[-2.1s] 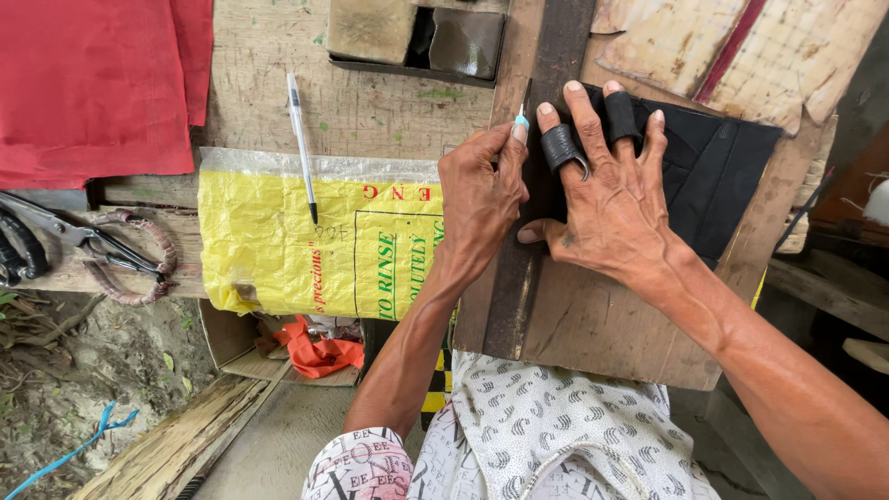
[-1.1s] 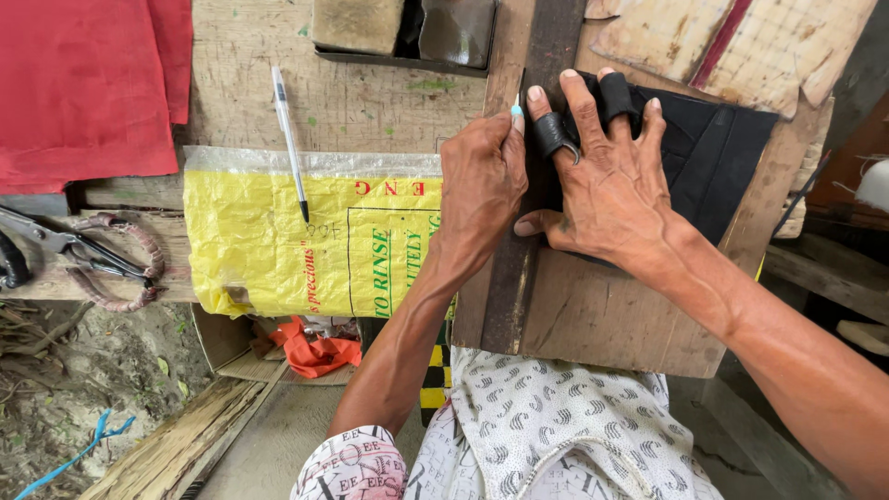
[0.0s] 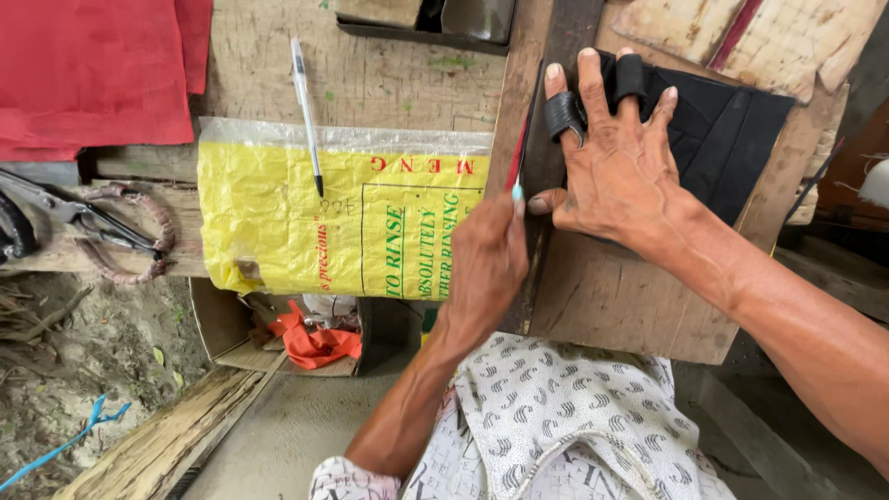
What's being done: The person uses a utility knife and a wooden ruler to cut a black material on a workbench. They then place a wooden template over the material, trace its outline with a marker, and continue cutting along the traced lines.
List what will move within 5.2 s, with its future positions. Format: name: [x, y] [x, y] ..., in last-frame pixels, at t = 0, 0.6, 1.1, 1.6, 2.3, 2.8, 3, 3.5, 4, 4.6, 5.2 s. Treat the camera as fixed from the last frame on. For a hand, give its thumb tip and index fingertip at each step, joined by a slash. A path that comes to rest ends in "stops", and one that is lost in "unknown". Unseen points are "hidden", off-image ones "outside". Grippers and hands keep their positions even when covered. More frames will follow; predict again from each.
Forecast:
light blue utility knife: [517, 193] [496, 249] [531, 90] [530, 96] [504, 251] [457, 303] [458, 289] [525, 225] [502, 221] [398, 192] [357, 205]
black zippered leather panel: [694, 150] [694, 150] [694, 150] [694, 150] [694, 150] [641, 231] [737, 225] outside outside stops
left hand: [517, 207]/[517, 207] [491, 257]/[494, 257] [532, 95]/[533, 113] [530, 110]/[528, 124] [504, 280]/[497, 274] [480, 308]/[450, 280] [492, 300]/[450, 269] [532, 280]/[513, 241] [491, 254]/[484, 220] [406, 215]/[392, 196] [345, 208]/[303, 185]
right hand: [536, 210]/[557, 73] [525, 212]/[558, 69] [545, 209]/[553, 80] [553, 209]/[549, 75] [533, 211]/[561, 74] [637, 188]/[696, 147] [790, 162]/[834, 183] outside outside [570, 191]/[580, 95] [708, 69]/[760, 27]

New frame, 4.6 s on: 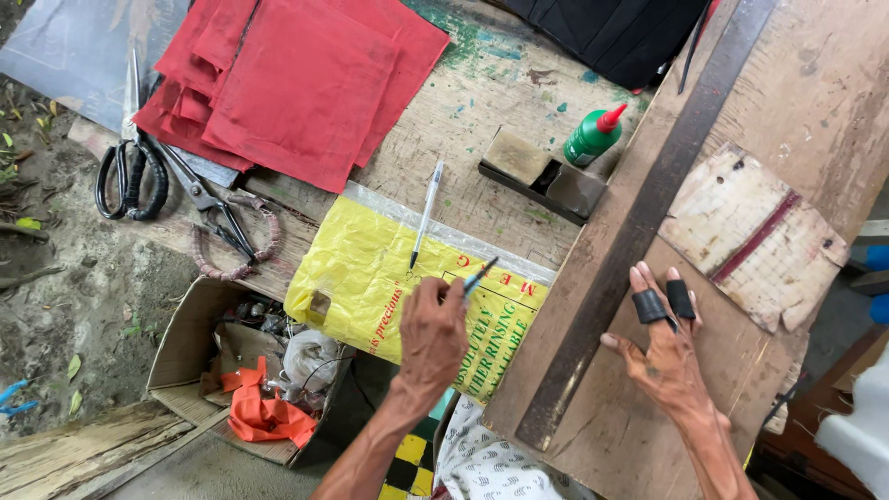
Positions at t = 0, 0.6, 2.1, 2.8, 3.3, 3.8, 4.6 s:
light blue utility knife: [469, 283] [443, 279] stops
black zippered panel with red backing: hidden hidden [618, 349] [660, 346] [713, 373] [642, 344] [685, 302]
wooden template with red stripe: [754, 237] [754, 237] [754, 237] [754, 237] [754, 237] [756, 225] outside
left hand: [469, 303]/[464, 285] [433, 278]/[413, 248] [545, 400]/[558, 379] [594, 368]/[567, 310] [681, 336]/[685, 306] [577, 387]/[573, 315] [542, 386]/[527, 327]
right hand: [603, 339]/[634, 273] [725, 293]/[764, 281] [764, 307]/[802, 275] [774, 279]/[844, 235] [780, 280]/[847, 237] [787, 255]/[843, 244] [888, 325]/outside

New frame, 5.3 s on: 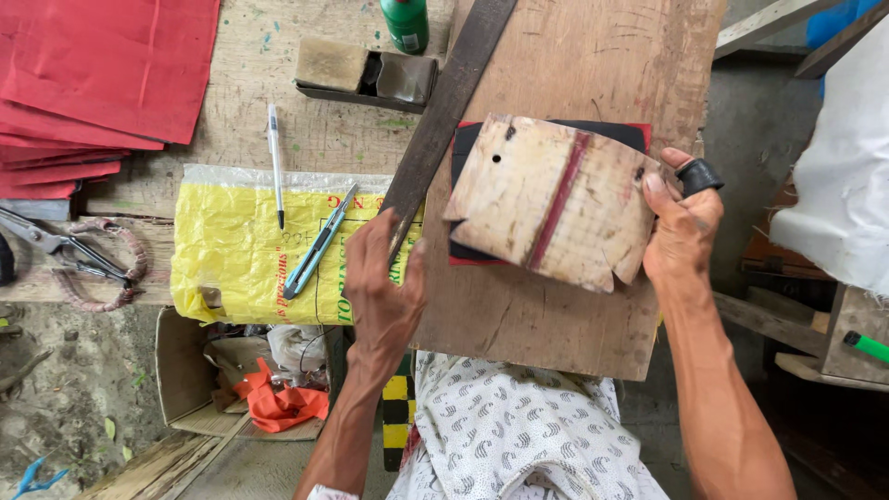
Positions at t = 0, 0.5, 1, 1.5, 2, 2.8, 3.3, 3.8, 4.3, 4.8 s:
black zippered panel with red backing: [611, 136] [611, 136] [611, 136] [551, 189] [540, 268] stops
wooden template with red stripe: [558, 201] [531, 263] [495, 247] [399, 246] [483, 245] [556, 204] [557, 198] stops
left hand: [420, 244]/[385, 205] [449, 244]/[446, 223] [412, 241]/[405, 217] [316, 248]/[303, 218] [407, 224]/[403, 200] [486, 181]/[480, 166] [487, 177]/[480, 167] [473, 170]/[462, 174] [471, 170]/[453, 173] [468, 168]/[454, 169]
right hand: [647, 178]/[667, 152] [626, 220]/[616, 184] [589, 222]/[605, 166] [571, 197]/[616, 122] [642, 193]/[679, 152] [630, 209]/[649, 191] [627, 210]/[639, 195] [626, 212]/[635, 197] [632, 225]/[633, 196] [624, 242]/[629, 208]

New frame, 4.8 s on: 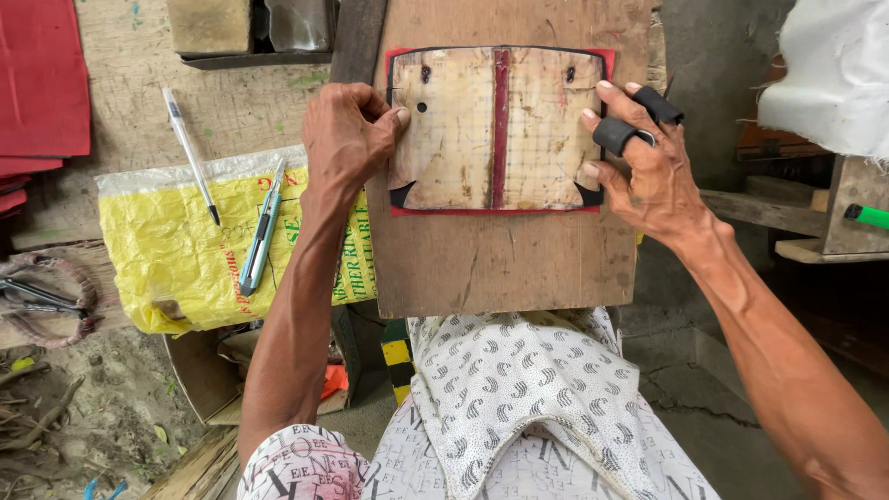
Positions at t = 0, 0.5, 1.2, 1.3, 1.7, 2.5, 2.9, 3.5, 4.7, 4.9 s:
right hand: [587, 163]/[585, 124] [587, 187]/[580, 141] [587, 194]/[579, 139] [587, 194]/[579, 138] [586, 194]/[580, 138] [586, 194]/[584, 139] [590, 196]/[584, 138] [587, 196]/[584, 139] [561, 159]/[571, 96] [562, 152]/[571, 101]

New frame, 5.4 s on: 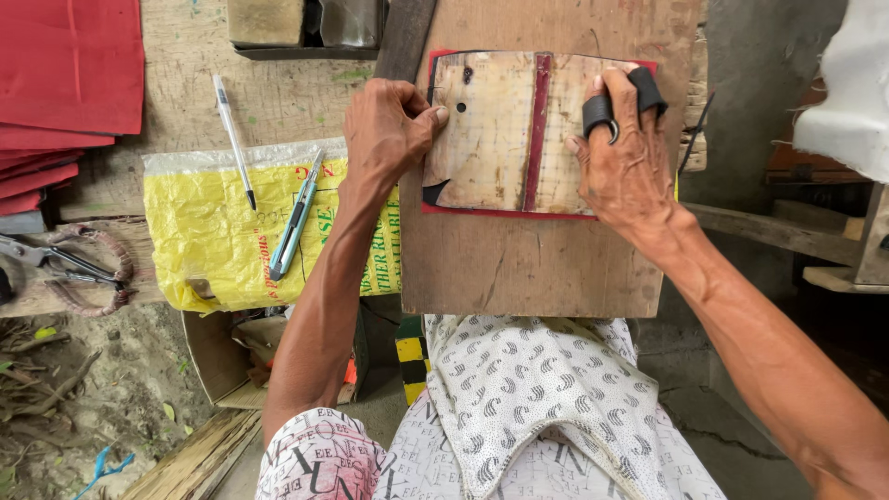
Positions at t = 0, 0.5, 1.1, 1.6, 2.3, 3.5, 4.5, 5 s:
wooden template with red stripe: [535, 133] [542, 116] [542, 107] [546, 105] [542, 106] [540, 113] [537, 131] [538, 130]
left hand: [441, 113]/[427, 119] [450, 120]/[433, 127] [446, 111]/[433, 130] [448, 112]/[432, 129] [522, 143]/[520, 84] [533, 141]/[543, 78] [510, 130]/[549, 77] [511, 146]/[555, 85]
right hand: [576, 139]/[597, 96] [531, 163]/[556, 84] [531, 160]/[552, 94] [532, 160]/[548, 97] [534, 146]/[555, 81] [550, 135]/[575, 68] [632, 135]/[620, 89] [630, 138]/[622, 81]

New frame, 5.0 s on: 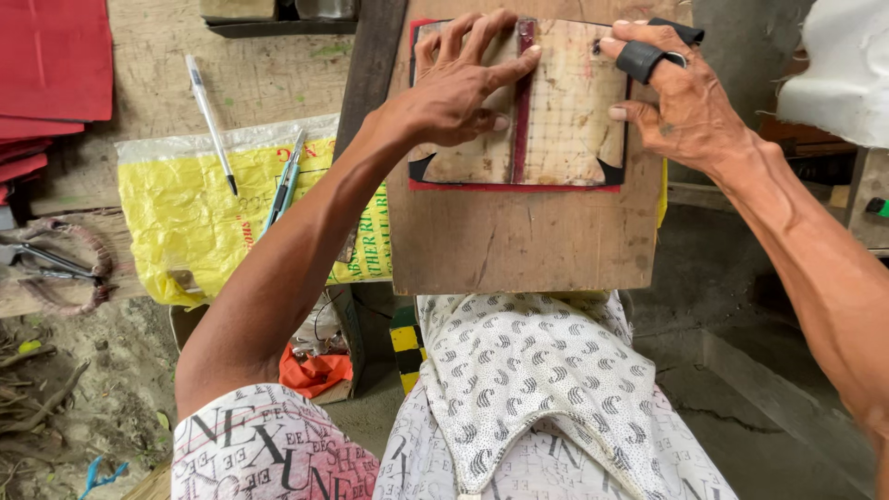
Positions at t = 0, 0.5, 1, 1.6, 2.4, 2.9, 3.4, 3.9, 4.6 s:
wooden template with red stripe: [521, 104] [521, 104] [517, 103] [512, 104] [525, 84] stops
white pen: [211, 125] [211, 125] [211, 125] [211, 125] [211, 125] [110, 86] [684, 50] [674, 85] [673, 103]
left hand: [496, 125]/[536, 59] [506, 137]/[533, 61] [489, 113]/[522, 44] [460, 99]/[517, 30] [225, 123]/[165, 106] [161, 98]/[149, 100] [692, 99]/[679, 92] [664, 130]/[653, 116] [646, 149]/[642, 136]
right hand: [615, 107]/[603, 47] [616, 109]/[601, 48] [547, 139]/[544, 44] [493, 142]/[525, 46] [475, 151]/[502, 49] [472, 143]/[493, 50] [477, 146]/[488, 70] stops

